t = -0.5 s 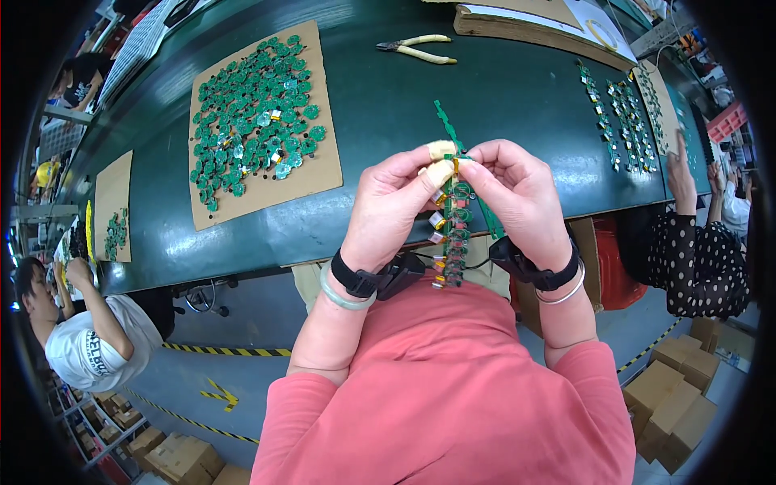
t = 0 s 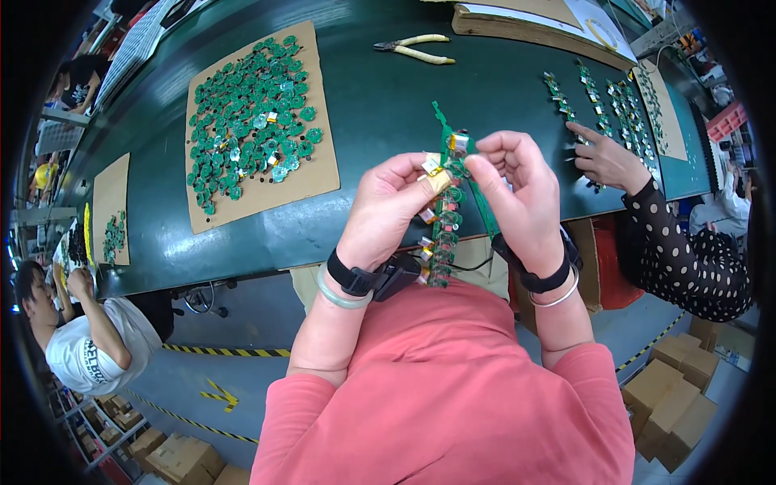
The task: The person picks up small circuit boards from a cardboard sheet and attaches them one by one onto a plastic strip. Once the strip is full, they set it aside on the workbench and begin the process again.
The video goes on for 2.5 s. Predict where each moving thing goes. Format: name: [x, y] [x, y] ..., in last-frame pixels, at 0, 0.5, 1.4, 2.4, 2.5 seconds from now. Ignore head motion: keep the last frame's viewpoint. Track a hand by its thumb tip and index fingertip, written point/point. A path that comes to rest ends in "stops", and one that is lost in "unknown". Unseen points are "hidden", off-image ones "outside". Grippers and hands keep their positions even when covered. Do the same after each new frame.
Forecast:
left hand: [438, 177]/[446, 160] [447, 181]/[454, 161] [443, 186]/[450, 164] [460, 181]/[468, 162] [461, 182]/[469, 162]
right hand: [472, 164]/[475, 155] [478, 167]/[472, 159] [478, 187]/[479, 175] stops

